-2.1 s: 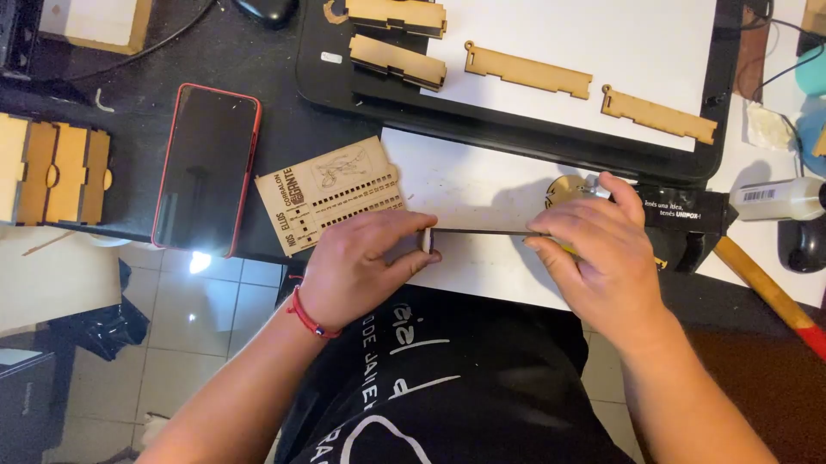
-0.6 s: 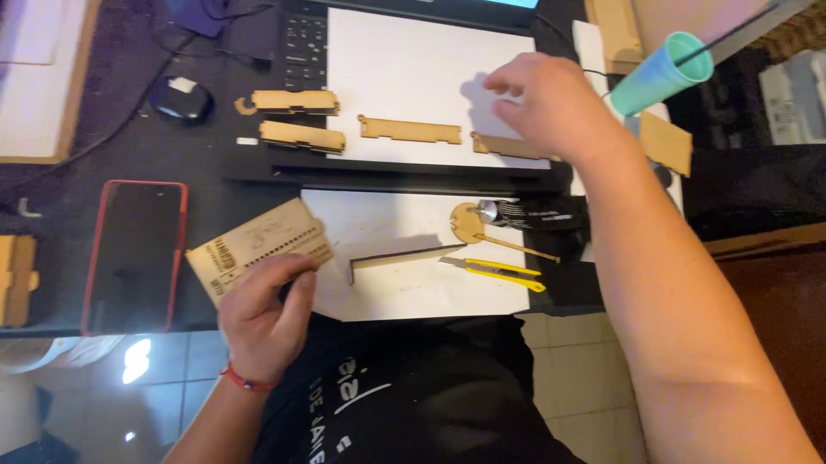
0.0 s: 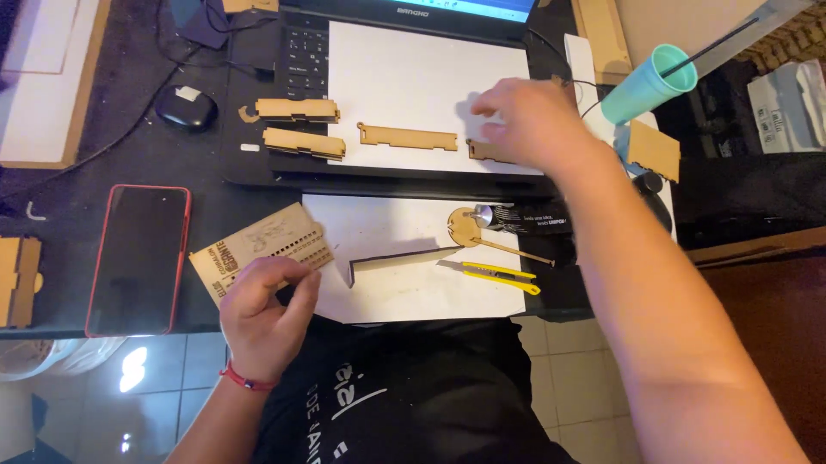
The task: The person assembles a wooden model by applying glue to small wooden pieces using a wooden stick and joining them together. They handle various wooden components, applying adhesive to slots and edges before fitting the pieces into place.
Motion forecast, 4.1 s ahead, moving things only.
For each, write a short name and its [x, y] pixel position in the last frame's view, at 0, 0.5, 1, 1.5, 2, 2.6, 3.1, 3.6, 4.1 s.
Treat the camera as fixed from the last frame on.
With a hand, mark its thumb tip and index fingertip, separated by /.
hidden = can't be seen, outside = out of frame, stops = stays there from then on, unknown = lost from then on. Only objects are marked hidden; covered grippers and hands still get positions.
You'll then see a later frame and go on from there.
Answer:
L-shaped wooden panel assembly: [401, 259] [401, 259] [401, 259] [401, 259] [401, 259] [401, 259] [396, 263] [396, 243] [386, 240]
notched wooden strip with eyelet: [497, 152] [504, 151] [505, 352] [456, 363] [460, 360] [469, 354] [445, 371] [416, 346] [409, 351]
black glue tube: [529, 219] [529, 219] [529, 219] [526, 216] [552, 213] [543, 216] stops
left hand: [309, 272]/[305, 278] [309, 274]/[306, 282] [496, 391]/[489, 391] [453, 367]/[459, 356] [454, 361]/[459, 351] [461, 355]/[466, 347] [434, 370]/[440, 362] [408, 351]/[412, 343] [400, 355]/[405, 349]
right hand: [488, 126]/[476, 111] [512, 161]/[512, 148] [511, 372]/[503, 362] [516, 242]/[515, 213] [510, 238]/[490, 215] [509, 287]/[506, 263] [404, 267]/[399, 250] [404, 244]/[405, 235] [390, 246]/[391, 233]

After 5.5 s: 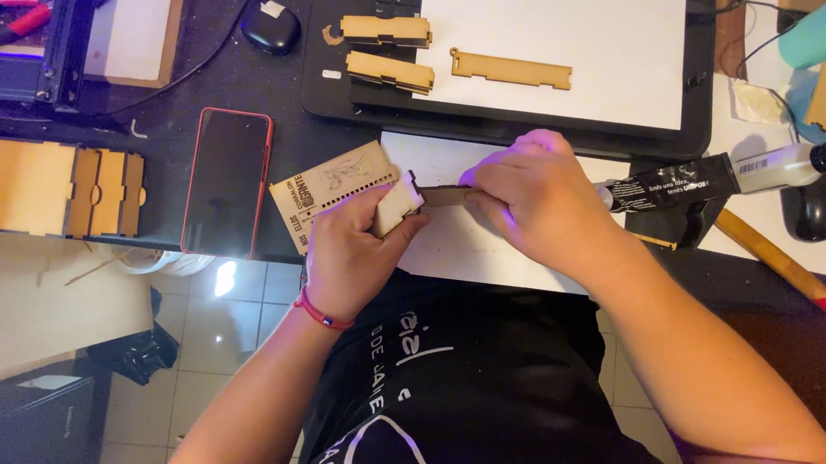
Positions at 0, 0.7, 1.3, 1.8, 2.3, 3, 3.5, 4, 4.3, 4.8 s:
L-shaped wooden panel assembly: [452, 195] [477, 199] stops
notched wooden strip with eyelet: [398, 206] [444, 318] [539, 307] [539, 303] [541, 318] [568, 277] stops
yellow utility knife: hidden [579, 243] [578, 246] [616, 271] [720, 182] [645, 107] stops
thin wooden applicator stick: [648, 238] [648, 238] [648, 238] [648, 238] [648, 238] [648, 238] [632, 224] [625, 223] stops
left hand: [420, 217]/[410, 200] [469, 298]/[468, 274] [508, 310]/[552, 270] [511, 306]/[550, 264] [518, 312]/[560, 279] [539, 269]/[566, 232] [533, 275]/[556, 234] [539, 267]/[558, 233] [539, 265]/[553, 236] [540, 267]/[549, 243]
right hand: [467, 196]/[464, 190] [601, 268]/[607, 245] [585, 267]/[593, 240] [633, 290]/[630, 270] [737, 214]/[743, 202] [636, 210]/[636, 191] [613, 234]/[616, 219] [617, 240]/[617, 233] [609, 236]/[607, 230] [602, 231]/[601, 224]

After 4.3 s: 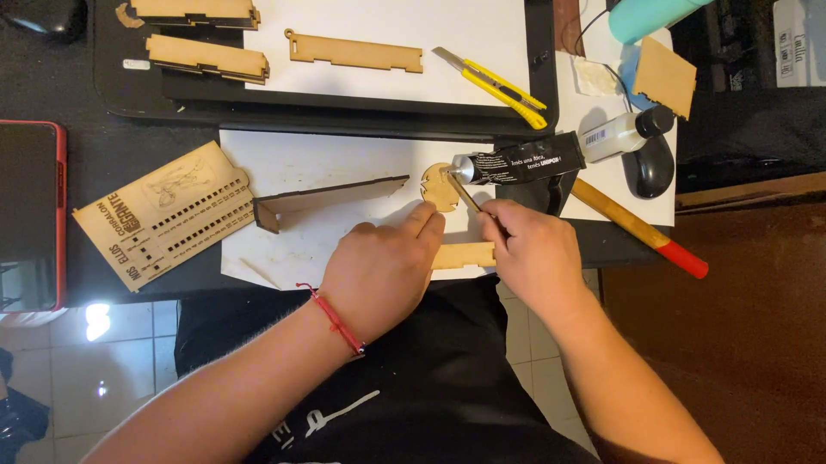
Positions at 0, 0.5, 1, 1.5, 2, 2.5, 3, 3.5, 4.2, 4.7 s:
notched wooden strip with eyelet: [448, 255] [447, 258] [444, 260] [444, 261] [442, 264] [432, 299] [423, 304] [419, 306] [382, 276] [379, 273]
thin wooden applicator stick: [474, 205] [472, 203] [470, 204] [475, 194] [489, 189] [486, 198] [476, 187] [477, 180] [504, 190] [489, 199]
left hand: [420, 256]/[430, 225] [420, 258]/[427, 233] [418, 262]/[425, 237] [419, 261]/[424, 239] [418, 266]/[425, 239] [404, 291]/[429, 261] [400, 306]/[421, 271] [394, 310]/[415, 273] [367, 316]/[378, 279] [372, 294]/[380, 286]
right hand: [483, 217]/[482, 211] [475, 214]/[475, 206] [477, 214]/[474, 208] [486, 198]/[482, 198] [506, 194]/[499, 193] [502, 203]/[495, 198] [484, 193]/[479, 187] [485, 191]/[483, 181] [520, 208]/[515, 199] [497, 216]/[492, 201]

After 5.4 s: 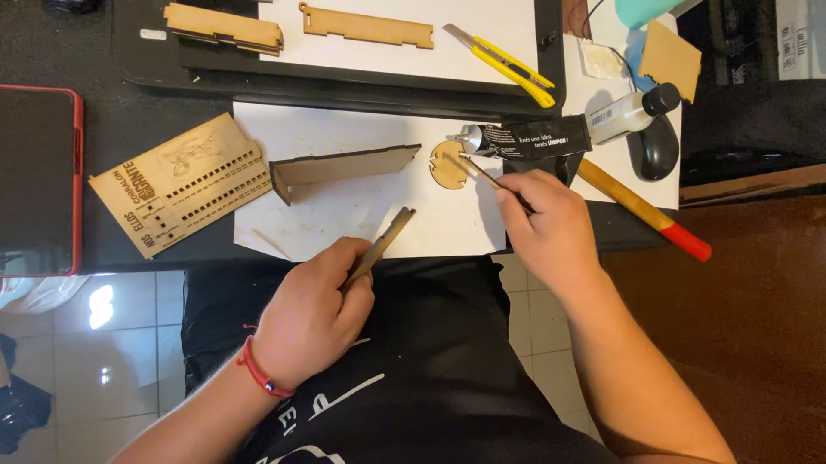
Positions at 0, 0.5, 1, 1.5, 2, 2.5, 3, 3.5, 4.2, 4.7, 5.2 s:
notched wooden strip with eyelet: [374, 251] [409, 241] [478, 315] [504, 401] [469, 422] [453, 399] [457, 395] [457, 390] [452, 398] [463, 396] [464, 388]
thin wooden applicator stick: [494, 182] [531, 217] [577, 271] [635, 369] [582, 389] [534, 406] [523, 407] [508, 426] [519, 398] stops
left hand: [362, 279]/[369, 267] [389, 275]/[404, 281] [452, 334]/[473, 313] [420, 415]/[476, 359] [457, 439]/[451, 443] [448, 423]/[441, 412] [451, 421]/[443, 415] [448, 420]/[444, 402] [446, 426]/[435, 420] [440, 424]/[438, 421] [438, 418]/[436, 403]
right hand: [504, 193]/[494, 186] [544, 229]/[528, 218] [578, 293]/[559, 288] [620, 389]/[600, 364] [625, 463]/[605, 422] [557, 428]/[544, 401] [550, 429]/[535, 405] [537, 446]/[525, 424] [549, 420]/[542, 402] [554, 418]/[539, 389] [557, 420]/[546, 394]

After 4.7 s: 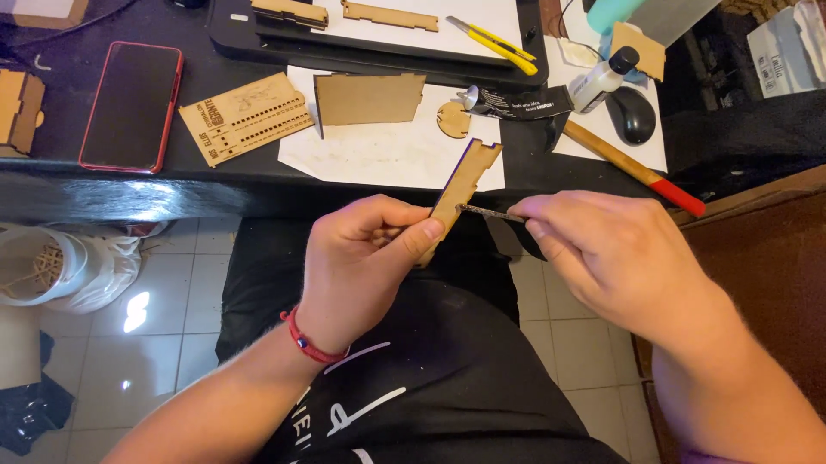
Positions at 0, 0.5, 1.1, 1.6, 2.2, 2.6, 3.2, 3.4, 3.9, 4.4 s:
notched wooden strip with eyelet: [456, 200] [457, 198] [450, 193] [444, 192] [440, 193] [441, 195] stops
thin wooden applicator stick: [505, 217] [506, 222] [490, 236] [494, 219] [499, 203] [502, 189] [484, 246] [488, 235] [515, 157] [517, 159]
left hand: [437, 227]/[436, 228] [436, 225]/[435, 217] [432, 216]/[432, 212] stops
right hand: [534, 228]/[521, 211] [536, 227]/[528, 221] [511, 245]/[510, 239] [516, 223]/[516, 220] [523, 205]/[528, 202] [524, 187]/[532, 185] [507, 252]/[512, 251] [512, 241]/[508, 237] [539, 167]/[534, 169] [541, 164]/[542, 165]

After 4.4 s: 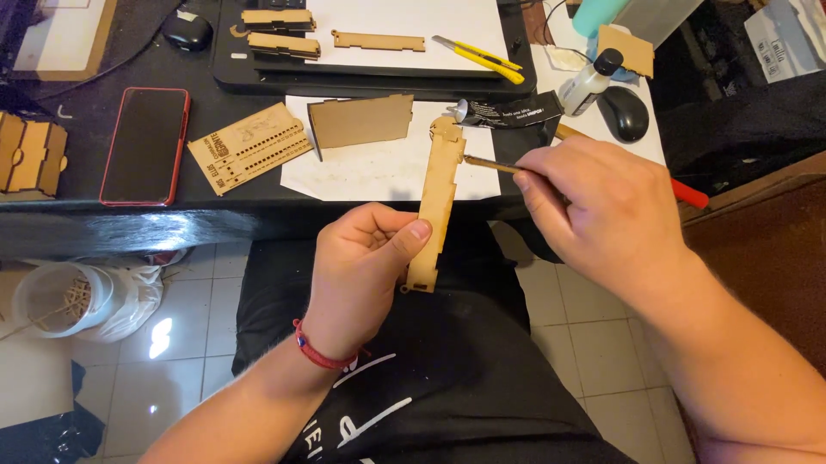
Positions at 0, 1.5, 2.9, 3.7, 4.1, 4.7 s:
notched wooden strip with eyelet: [436, 211] [440, 218] [439, 174] [460, 174] [452, 173] [453, 172]
thin wooden applicator stick: [502, 168] [531, 143] [486, 241] [491, 245] [498, 254] [483, 250]
left hand: [424, 227]/[424, 231] [429, 230]/[428, 236] [432, 191]/[427, 201] [452, 197]/[443, 200] [442, 188]/[436, 196] [446, 190]/[441, 197]
right hand: [525, 171]/[527, 171] [546, 151]/[553, 157] [505, 238]/[511, 240] [514, 236]/[511, 238] [514, 254]/[514, 246] [503, 253]/[501, 245]

